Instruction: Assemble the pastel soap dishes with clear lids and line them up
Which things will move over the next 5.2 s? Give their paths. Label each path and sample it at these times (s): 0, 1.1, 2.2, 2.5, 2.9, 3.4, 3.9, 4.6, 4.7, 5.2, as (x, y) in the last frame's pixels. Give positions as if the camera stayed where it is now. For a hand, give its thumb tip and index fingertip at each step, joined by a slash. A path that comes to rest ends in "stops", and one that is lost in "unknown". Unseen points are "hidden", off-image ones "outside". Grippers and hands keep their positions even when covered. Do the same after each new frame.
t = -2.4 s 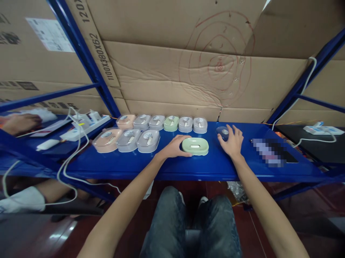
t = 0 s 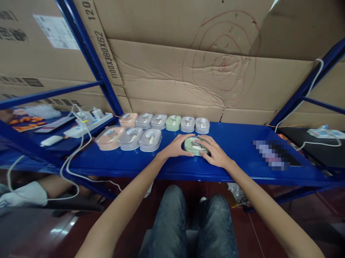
green soap dish: (195, 147) (197, 148) (197, 147) (200, 145) (191, 142) (174, 139) (171, 139) stops
clear oval lid: (196, 143) (197, 144) (197, 143) (200, 142) (191, 139) (174, 136) (171, 136) stops
left hand: (195, 156)/(196, 135) (195, 156)/(195, 134) (196, 154)/(195, 132) (198, 153)/(200, 137) (198, 151)/(198, 142) (176, 148)/(181, 138) (173, 147)/(177, 139) stops
right hand: (201, 152)/(194, 141) (198, 156)/(197, 138) (197, 155)/(197, 136) (197, 153)/(201, 135) (198, 159)/(200, 134) (197, 158)/(198, 139) (197, 157)/(198, 140) (197, 155)/(198, 139) (197, 153)/(199, 138) (197, 138)/(201, 125)

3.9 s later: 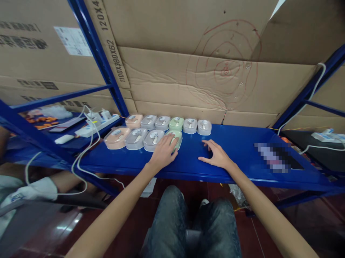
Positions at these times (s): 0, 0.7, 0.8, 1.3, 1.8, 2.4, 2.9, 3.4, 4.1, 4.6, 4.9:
grey soap dish tray: (204, 128) (204, 128) (204, 128) (204, 128) (213, 132) (206, 143) (205, 146) stops
clear oval lid: (204, 125) (204, 125) (204, 125) (204, 125) (213, 130) (206, 141) (205, 144) (221, 132) (224, 133) stops
left hand: (176, 148)/(180, 140) (177, 147)/(180, 138) (177, 147)/(180, 138) (178, 147)/(180, 138) (179, 147)/(181, 137) (206, 154)/(203, 131) (203, 157)/(204, 136) (203, 157)/(202, 138) stops
right hand: (198, 158)/(200, 142) (198, 156)/(200, 141) (198, 154)/(201, 140) (199, 139)/(203, 127) (211, 137)/(217, 130) (207, 149)/(211, 141) (204, 154)/(205, 137) (219, 134)/(221, 129) (219, 135)/(230, 130) (207, 153)/(207, 137) (206, 155)/(205, 140)

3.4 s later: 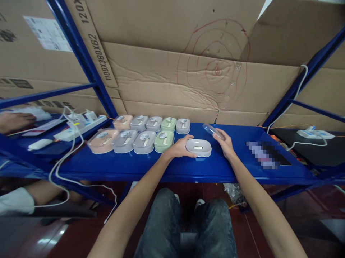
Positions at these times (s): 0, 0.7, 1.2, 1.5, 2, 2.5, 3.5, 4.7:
grey soap dish tray: (198, 148) (198, 148) (198, 147) (198, 147) (201, 145) (219, 130) (206, 134) (200, 146)
right hand: (212, 134)/(214, 129) (212, 135)/(222, 129) (201, 153)/(200, 137) (200, 156)/(198, 140) (203, 148)/(202, 139) (230, 128)/(219, 127) (210, 138)/(209, 135) (201, 153)/(201, 136)

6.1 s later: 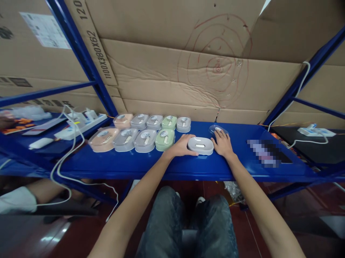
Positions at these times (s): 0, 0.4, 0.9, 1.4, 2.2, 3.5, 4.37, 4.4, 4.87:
clear oval lid: (219, 131) (218, 133) (216, 134) (209, 134) (202, 142) stops
right hand: (212, 138)/(213, 131) (213, 139)/(221, 129) (213, 138)/(220, 133) (215, 137)/(210, 132) (205, 150)/(203, 138) (204, 151)/(201, 139) (202, 154)/(200, 138) stops

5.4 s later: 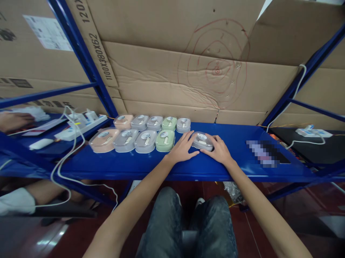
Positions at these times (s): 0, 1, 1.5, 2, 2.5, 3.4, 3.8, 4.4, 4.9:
green soap dish: (165, 140) (165, 140) (164, 140) (172, 141) (210, 141) (229, 129) (233, 127) (238, 125) (240, 128)
clear oval lid: (165, 138) (165, 138) (164, 137) (172, 138) (210, 138) (229, 127) (233, 125) (238, 123) (240, 125)
grey soap dish tray: (203, 143) (181, 143) (181, 140) (190, 141) (227, 141) hidden hidden (253, 129) (253, 129)
clear oval lid: (203, 140) (181, 140) (181, 137) (190, 138) (227, 138) hidden hidden (253, 126) (253, 126)
peach soap dish with clear lid: (105, 140) (106, 138) (107, 138) (113, 141) (154, 146) (192, 140) (200, 133) (200, 125) (199, 125)
grey soap dish with clear lid: (126, 140) (126, 140) (126, 140) (132, 142) (175, 145) (209, 138) (217, 133) (214, 127) (214, 126)
grey soap dish with clear lid: (146, 141) (146, 141) (145, 141) (152, 142) (193, 144) (222, 135) (230, 130) (227, 128) (226, 126)
right hand: (201, 150)/(205, 134) (176, 152)/(188, 136) (159, 154)/(169, 130) (166, 155)/(170, 138) (209, 154)/(210, 139) (228, 131)/(230, 126) unknown

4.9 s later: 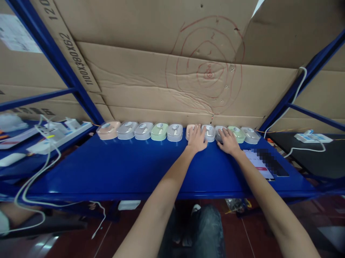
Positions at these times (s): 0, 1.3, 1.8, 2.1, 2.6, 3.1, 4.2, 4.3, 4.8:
grey soap dish: (175, 133) (180, 143) (177, 145) (176, 146) (176, 146) (171, 153) (166, 153) (166, 153) (170, 153)
clear oval lid: (175, 130) (179, 141) (176, 143) (175, 143) (175, 143) (169, 149) (193, 149) (194, 150) (189, 149)
left hand: (206, 140)/(205, 127) (169, 141)/(170, 142) (165, 141)/(167, 141) (166, 141)/(167, 139) (167, 142)/(169, 138) (170, 161)/(171, 139) (163, 165)/(164, 146) (163, 165)/(164, 146) (167, 166)/(167, 147)
right hand: (218, 141)/(218, 130) (174, 151)/(178, 139) (172, 153)/(174, 140) (170, 153)/(173, 140) (171, 153)/(173, 140) (176, 161)/(167, 145) (197, 159)/(194, 144) (198, 159)/(195, 144) (186, 159)/(186, 140)

